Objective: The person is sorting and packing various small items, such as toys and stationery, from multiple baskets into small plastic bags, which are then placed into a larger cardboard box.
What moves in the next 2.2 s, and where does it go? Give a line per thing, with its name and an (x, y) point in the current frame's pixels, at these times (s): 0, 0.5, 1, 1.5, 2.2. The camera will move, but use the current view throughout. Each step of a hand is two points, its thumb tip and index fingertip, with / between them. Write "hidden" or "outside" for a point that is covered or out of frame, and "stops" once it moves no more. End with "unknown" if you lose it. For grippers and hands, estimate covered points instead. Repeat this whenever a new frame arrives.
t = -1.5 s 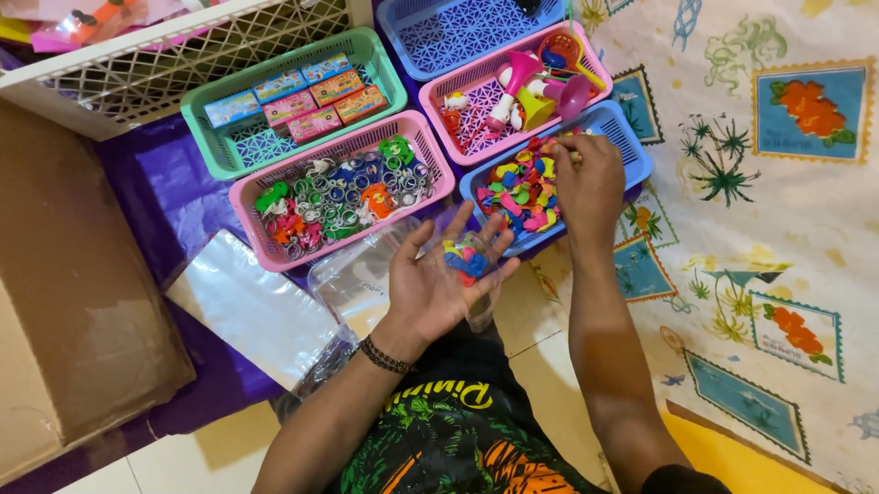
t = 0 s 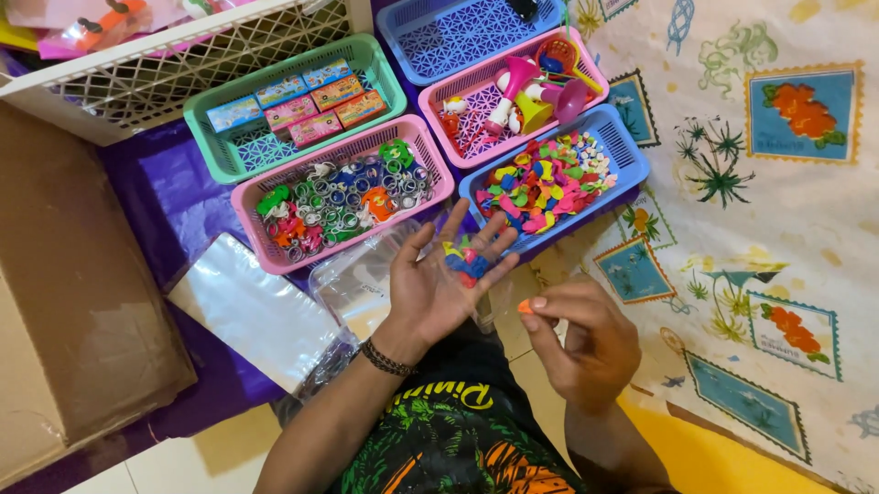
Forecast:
small clear plastic bag of colorful balloons: (467, 265) (461, 261) (415, 265) (443, 313) (407, 321)
small orange balloon: (525, 307) (459, 274) (421, 278) (460, 315) (419, 306)
left hand: (431, 226)/(468, 199) (426, 219)/(460, 197) (378, 258)/(397, 200) (414, 324)/(420, 277) (362, 339)/(361, 338)
right hand: (513, 314)/(532, 301) (526, 288)/(512, 284) (424, 307)/(432, 290) (494, 272)/(473, 264) (442, 301)/(450, 300)

